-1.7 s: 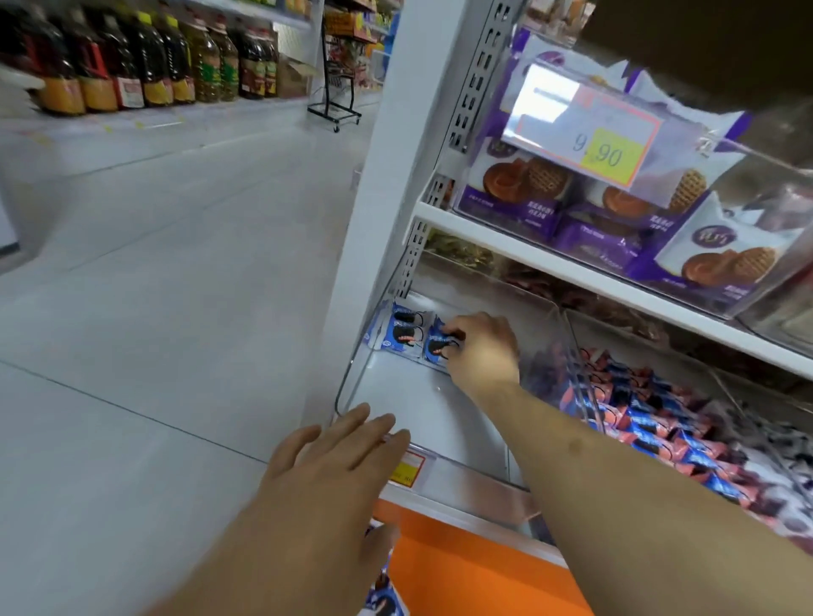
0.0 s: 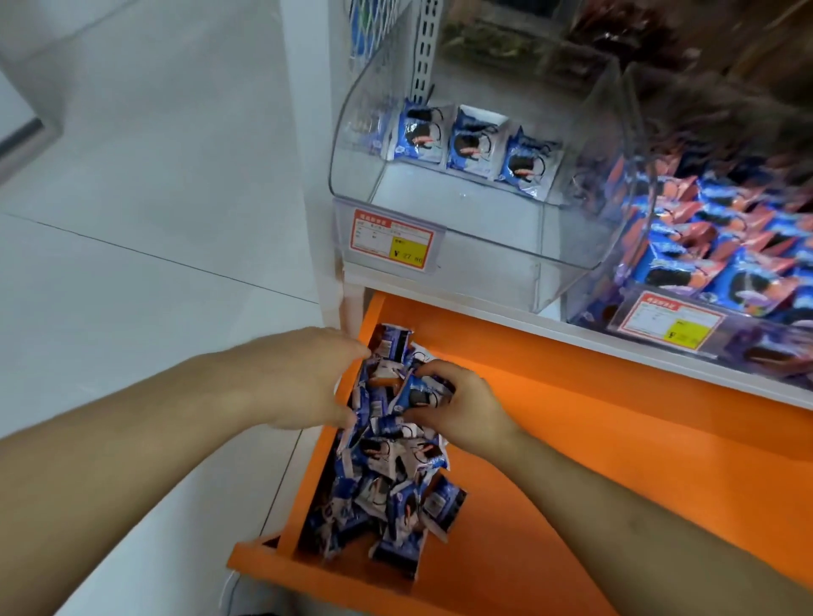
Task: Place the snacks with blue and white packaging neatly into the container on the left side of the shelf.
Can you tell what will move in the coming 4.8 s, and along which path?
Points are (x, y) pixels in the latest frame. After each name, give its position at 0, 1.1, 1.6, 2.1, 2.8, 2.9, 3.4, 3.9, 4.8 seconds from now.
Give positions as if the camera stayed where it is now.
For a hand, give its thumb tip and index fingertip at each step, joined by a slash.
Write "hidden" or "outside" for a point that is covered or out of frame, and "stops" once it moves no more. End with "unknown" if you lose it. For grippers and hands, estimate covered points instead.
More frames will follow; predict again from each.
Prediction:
blue and white cookie packet: (423, 392) (571, 268) (555, 219) (411, 148) stops
blue and white cookie packet: hidden (452, 246) (446, 293) (363, 226) (397, 198) (414, 197) (470, 160) (471, 153) (472, 163)
left hand: (383, 427)/(381, 353) (539, 241)/(541, 191) (486, 289)/(501, 227) (370, 218)/(338, 176) (395, 185)/(373, 160) (413, 166)/(387, 146) (395, 222)/(410, 132) (389, 242)/(420, 190) (339, 423)/(370, 319)
right hand: (403, 414)/(413, 376) (594, 289)/(596, 206) (557, 254)/(599, 157) (429, 149)/(425, 128) (395, 201)/(385, 153) (408, 213)/(410, 161) (485, 162)/(473, 145) (476, 155)/(483, 123) (380, 459)/(392, 409)

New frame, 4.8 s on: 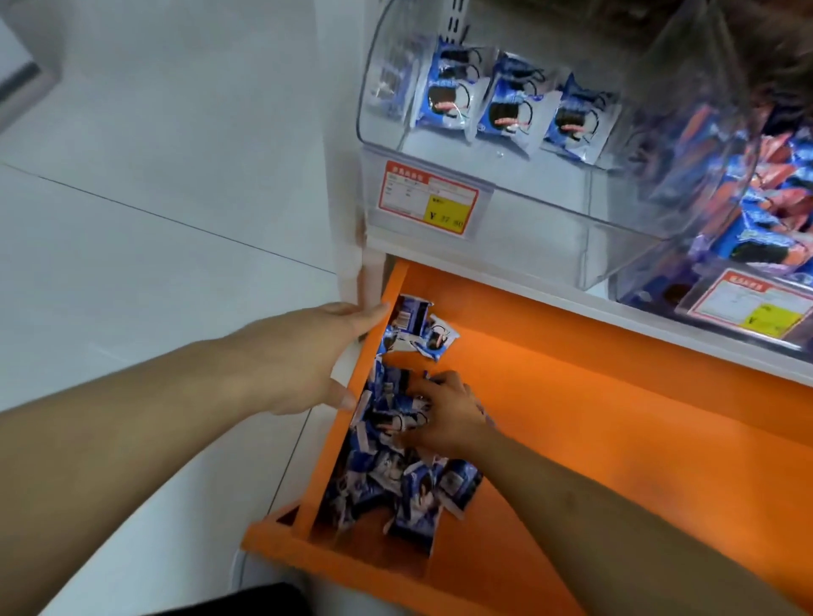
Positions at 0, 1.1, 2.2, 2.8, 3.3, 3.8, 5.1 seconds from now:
blue and white cookie packet: (404, 413) (707, 291) (712, 170) (576, 108) (566, 135) (579, 129) (579, 129)
blue and white cookie packet: hidden (460, 287) (494, 239) (453, 210) (454, 220) (460, 188) (445, 104)
blue and white cookie packet: hidden (583, 393) (539, 292) (419, 214) (431, 230) (406, 184) (460, 87)
left hand: (356, 402)/(392, 292) (605, 293)/(629, 244) (579, 193)/(535, 165) (458, 158)/(439, 140) (451, 202)/(438, 121) (450, 122)/(423, 99) (438, 98)/(452, 53)
right hand: (394, 438)/(408, 387) (689, 324)/(701, 260) (675, 217)/(717, 140) (591, 122)/(582, 90) (576, 151)/(576, 115) (555, 68)/(531, 47) (448, 164)/(445, 87)

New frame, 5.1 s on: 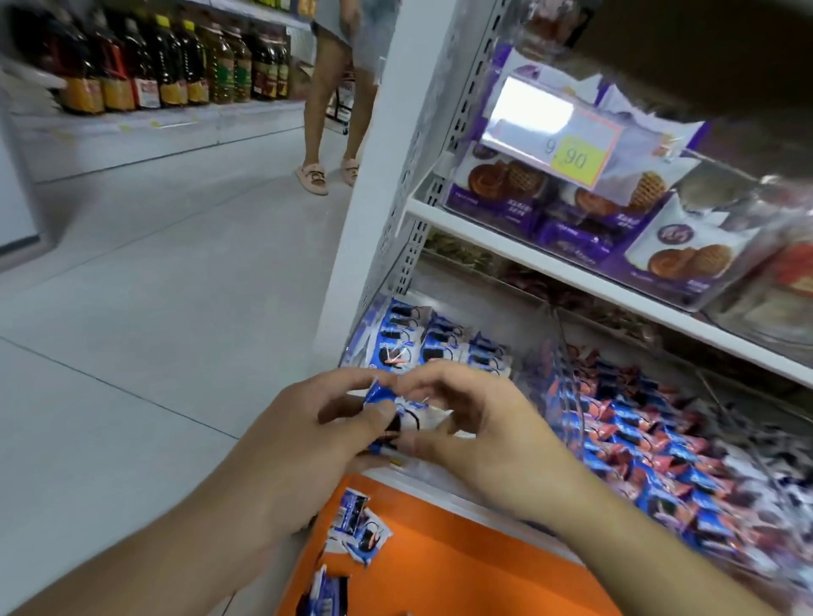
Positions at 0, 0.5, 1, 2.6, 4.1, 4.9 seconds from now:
blue and white cookie packet: (404, 417) (390, 369) (386, 359) (381, 353) stops
blue and white cookie packet: hidden hidden hidden (393, 571) (493, 533) (379, 373)
blue and white cookie packet: hidden hidden hidden hidden (444, 501) (339, 424)
left hand: (391, 405)/(401, 376) (347, 524)/(368, 427) (377, 434)/(398, 360) outside/(323, 554) (477, 544)/(463, 480) (340, 435)/(355, 403)
right hand: (394, 442)/(396, 395) (389, 376)/(393, 353) (382, 370)/(394, 345) (379, 597)/(375, 558) (502, 562)/(514, 468) (393, 371)/(398, 366)

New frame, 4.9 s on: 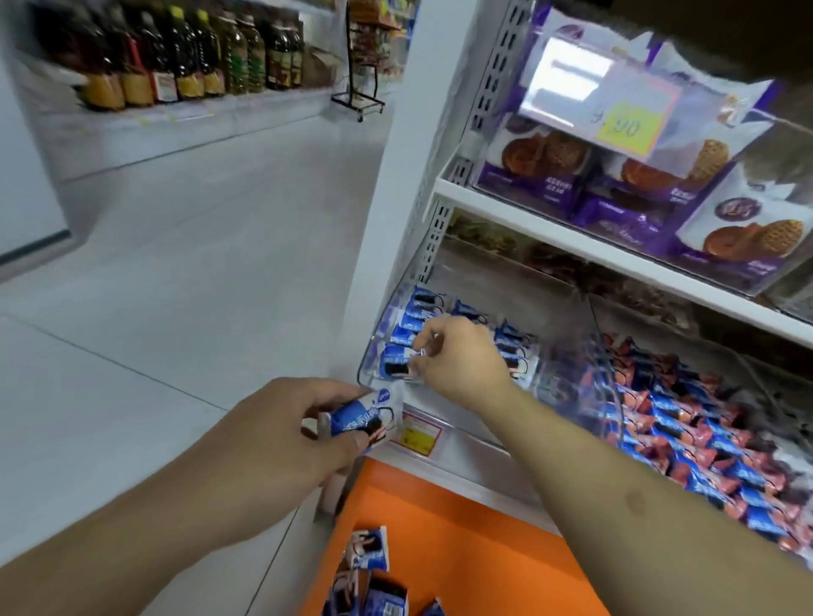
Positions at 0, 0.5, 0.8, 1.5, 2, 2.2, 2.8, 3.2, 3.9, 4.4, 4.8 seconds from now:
blue and white cookie packet: (366, 417) (377, 421) (408, 412) (395, 379) (402, 368) stops
blue and white cookie packet: hidden hidden hidden hidden hidden hidden (379, 556) (404, 565) (398, 552) (434, 593) outside
blue and white cookie packet: hidden hidden hidden hidden hidden hidden hidden (428, 601) (359, 541) (456, 548) (577, 548)
left hand: (366, 428)/(381, 395) (374, 429)/(367, 397) (401, 411)/(403, 388) (377, 432)/(406, 366) (359, 529)/(379, 493) outside/(374, 500) outside/(362, 500) (363, 588)/(371, 525) (372, 534)/(375, 519) (456, 574)/(480, 528) (582, 599)/(596, 476)
right hand: (417, 362)/(421, 356) (415, 360)/(419, 351) (433, 421)/(426, 377) (401, 385)/(401, 362) (466, 436)/(457, 426) outside/(382, 579) (368, 591)/(376, 536) (412, 603)/(424, 566) (386, 580)/(396, 522) outside/(420, 587) outside/(611, 533)

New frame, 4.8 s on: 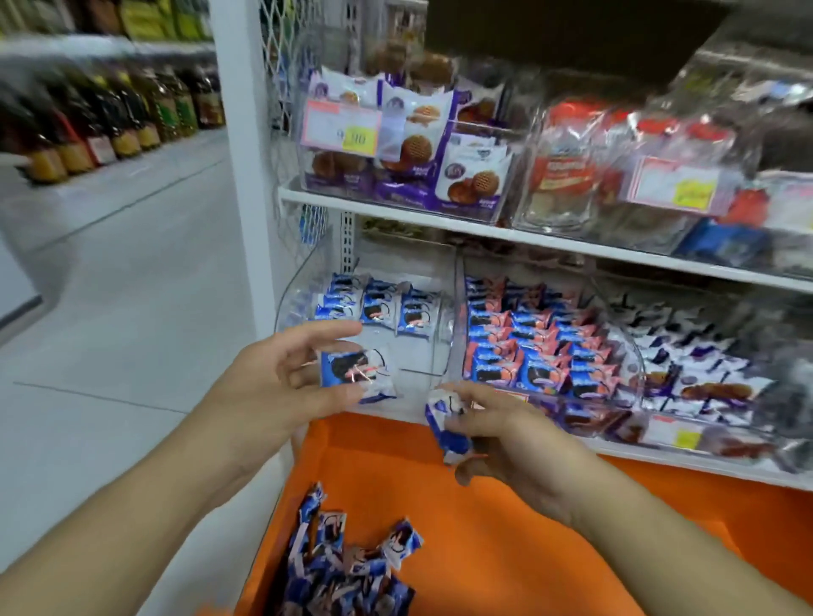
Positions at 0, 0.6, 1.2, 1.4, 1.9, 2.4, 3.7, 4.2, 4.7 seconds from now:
blue and white cookie packet: (448, 425) (429, 378) (372, 306) (372, 315) hidden hidden (372, 314) stops
blue and white cookie packet: (356, 373) (342, 366) (302, 338) (296, 339) (309, 336) (362, 321) (369, 333) stops
blue and white cookie packet: hidden hidden hidden hidden hidden hidden hidden (349, 544) (353, 464)
left hand: (365, 400)/(365, 335) (352, 388)/(354, 341) (317, 356)/(310, 315) (311, 357)/(305, 318) (319, 361)/(304, 301) (320, 391)/(322, 319) (278, 568)/(316, 466) unknown
right hand: (440, 429)/(432, 388) (422, 370)/(422, 328) (381, 312)/(375, 297) (385, 318)/(374, 304) (328, 338)/(314, 302) (375, 332)/(368, 314) (356, 591)/(333, 504) (353, 559)/(337, 532) (344, 484)/(335, 448)

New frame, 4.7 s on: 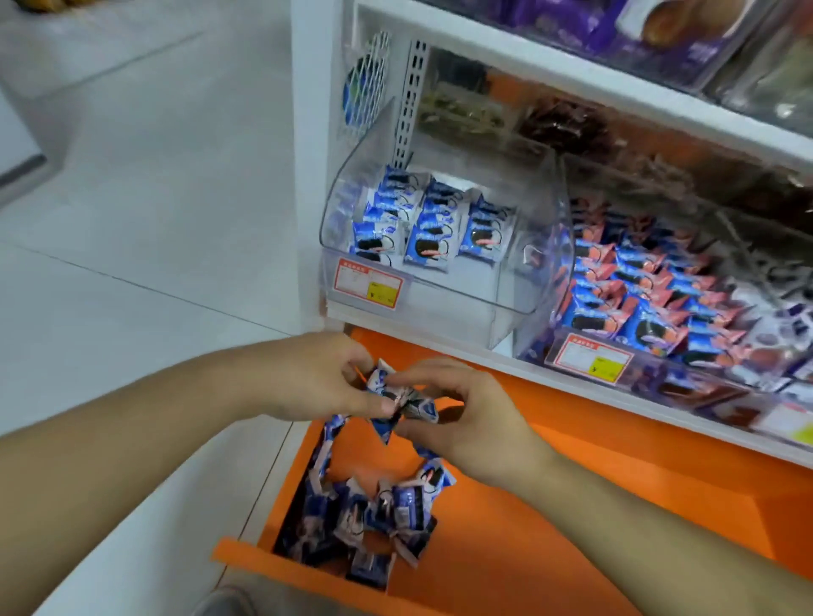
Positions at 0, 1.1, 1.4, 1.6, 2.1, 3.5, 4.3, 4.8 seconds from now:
blue and white cookie packet: (414, 405) (505, 322) (485, 302) (482, 227) (425, 249) (435, 249) stops
blue and white cookie packet: (381, 385) (454, 292) (423, 299) (378, 283) (362, 279) (495, 245) (487, 252) (487, 252)
blue and white cookie packet: hidden hidden hidden (384, 322) (366, 320) hidden (430, 291) (430, 291)
blue and white cookie packet: hidden hidden hidden hidden hidden hidden (475, 497) (413, 492)
left hand: (400, 418)/(396, 406) (484, 334)/(462, 294) (448, 345)/(450, 299) (386, 305)/(391, 258) (362, 296)/(363, 254) (486, 245)/(492, 226) (484, 332)/(497, 321) unknown
right hand: (398, 424)/(391, 382) (513, 337)/(523, 319) (473, 325)/(493, 283) (470, 244)/(488, 196) (434, 258)/(427, 240) (549, 283)/(562, 218) (499, 401)/(482, 373) (398, 517)/(407, 471)

